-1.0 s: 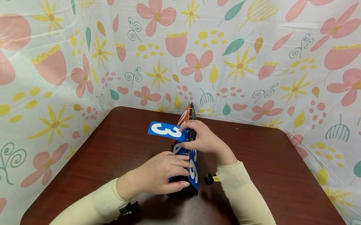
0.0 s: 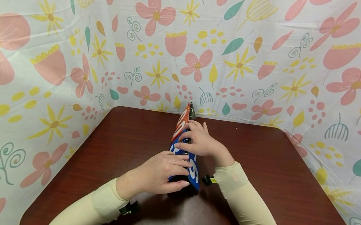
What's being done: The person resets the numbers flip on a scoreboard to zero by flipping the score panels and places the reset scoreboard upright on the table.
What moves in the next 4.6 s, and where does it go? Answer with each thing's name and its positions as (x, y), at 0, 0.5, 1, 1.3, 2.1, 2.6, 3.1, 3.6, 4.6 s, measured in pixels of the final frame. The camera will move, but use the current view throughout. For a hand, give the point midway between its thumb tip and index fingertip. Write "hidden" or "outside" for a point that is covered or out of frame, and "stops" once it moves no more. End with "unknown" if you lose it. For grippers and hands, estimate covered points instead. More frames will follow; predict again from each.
blue score card with 3 and 2: (193, 152) (193, 152) (193, 148) (194, 150) (199, 150) (199, 148) (205, 146) (207, 140) (207, 145)
right hand: (183, 145) (197, 131) (199, 145) (200, 147) (205, 147) (203, 142) (212, 139) (217, 129) (216, 136)

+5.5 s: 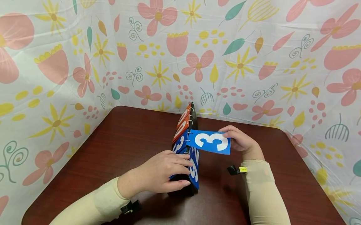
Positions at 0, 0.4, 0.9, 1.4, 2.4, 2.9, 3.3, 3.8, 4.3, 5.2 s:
blue score card with 3 and 2: (209, 142) (208, 130) (202, 127) (194, 124) (176, 123) (169, 129) (169, 128) (168, 130) (168, 129) (180, 145)
right hand: (225, 135) (222, 129) (197, 133) (195, 139) (188, 138) (184, 139) (185, 136) (184, 139) (184, 138) (195, 134)

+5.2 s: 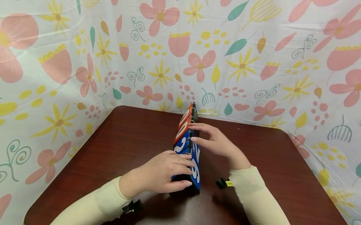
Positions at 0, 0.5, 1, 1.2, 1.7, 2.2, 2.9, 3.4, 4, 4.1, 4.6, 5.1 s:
blue score card with 2 and 1: (196, 151) (195, 148) (199, 151) (200, 151) (200, 148) (205, 145) (211, 140) (211, 130) (191, 122) (187, 122) (169, 130) (177, 123)
right hand: (197, 134) (202, 149) (206, 153) (209, 153) (208, 144) (214, 140) (221, 126) (226, 119) (212, 123) (209, 124) (189, 139) (192, 140)

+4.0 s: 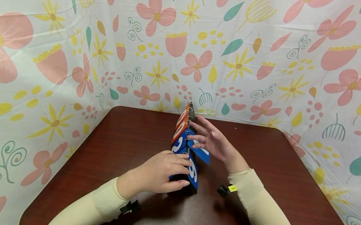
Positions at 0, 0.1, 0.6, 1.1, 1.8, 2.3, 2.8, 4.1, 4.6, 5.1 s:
blue score card with 2 and 1: (188, 121) (184, 122) (166, 130) (174, 123) (167, 130) (168, 127) (169, 127) (178, 145) stops
blue score card with 1 and 0: (200, 150) (197, 151) hidden hidden hidden hidden hidden (192, 147) (197, 150) (199, 143)
right hand: (209, 123) (206, 124) (186, 138) (190, 140) (185, 139) (187, 138) (186, 136) (199, 141) (202, 149) (208, 138)

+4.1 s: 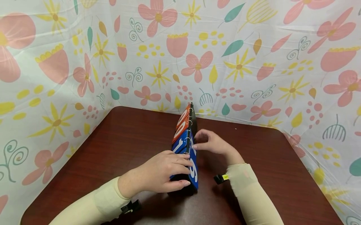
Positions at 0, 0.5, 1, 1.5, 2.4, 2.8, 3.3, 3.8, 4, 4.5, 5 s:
blue score card with 1 and 0: (193, 148) (197, 150) (200, 143) (207, 141) (205, 127) (195, 122) (171, 124) (178, 145) stops
right hand: (200, 141) (203, 149) (208, 138) (218, 129) (207, 124) (194, 128) (188, 136) (189, 140) stops

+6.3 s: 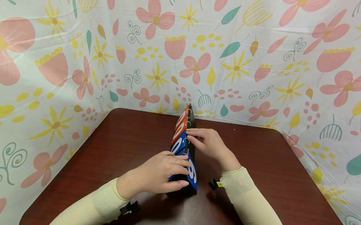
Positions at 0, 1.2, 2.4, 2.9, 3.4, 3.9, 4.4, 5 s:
blue score card with 9: (192, 173) (192, 173) (197, 170) (200, 165) (207, 163) (209, 164) (213, 158) (192, 140)
left hand: (195, 179) (191, 128) (198, 121) stops
right hand: (192, 135) (208, 161) (208, 169) (211, 161) (220, 158) (223, 158) (229, 150) (199, 146)

